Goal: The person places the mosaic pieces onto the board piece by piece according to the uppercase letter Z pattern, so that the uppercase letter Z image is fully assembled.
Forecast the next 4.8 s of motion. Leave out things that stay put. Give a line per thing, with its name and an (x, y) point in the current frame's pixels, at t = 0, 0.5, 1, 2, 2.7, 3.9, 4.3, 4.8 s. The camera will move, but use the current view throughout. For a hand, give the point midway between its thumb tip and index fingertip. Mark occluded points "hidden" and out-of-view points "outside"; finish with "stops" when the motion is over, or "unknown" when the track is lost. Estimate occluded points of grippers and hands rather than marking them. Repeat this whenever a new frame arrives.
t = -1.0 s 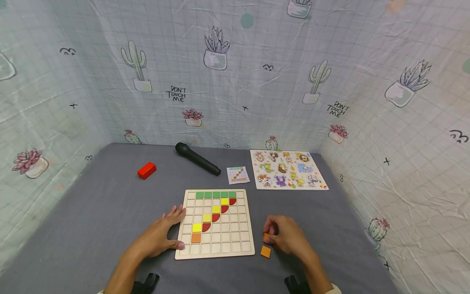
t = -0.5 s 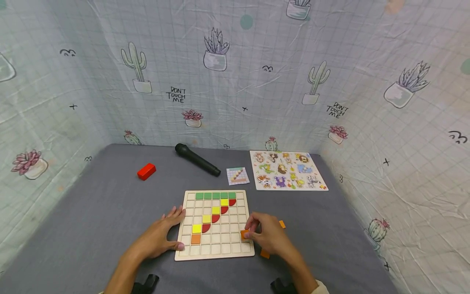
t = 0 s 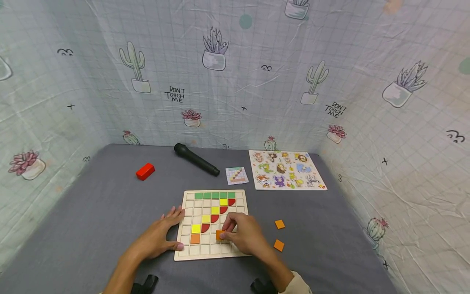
orange square mosaic tile: (220, 235) (209, 237) (204, 238) stops
orange square mosaic tile: (265, 252) (265, 252) (265, 252) (265, 252) (265, 252) (252, 241) (234, 237) (218, 237)
right hand: (220, 235) (210, 236) (205, 238) (227, 238) (259, 250) (250, 241) (234, 235) (217, 237)

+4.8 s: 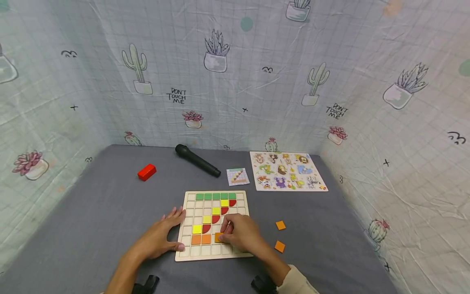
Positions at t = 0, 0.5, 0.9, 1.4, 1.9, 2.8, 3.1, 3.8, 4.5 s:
orange square mosaic tile: (280, 247) (280, 247) (280, 247) (280, 247) (280, 247) (275, 244) (263, 242) (234, 238) (225, 238)
right hand: (218, 238) (215, 239) (225, 234) (251, 234) (273, 238) (270, 247) (262, 243) (233, 238) (225, 238)

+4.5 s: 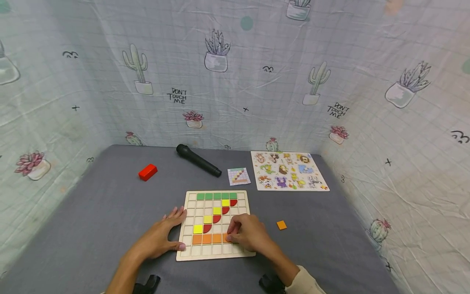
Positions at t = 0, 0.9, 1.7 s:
orange square mosaic tile: (282, 225) (282, 225) (269, 227)
right hand: (226, 237) (278, 220) (269, 226)

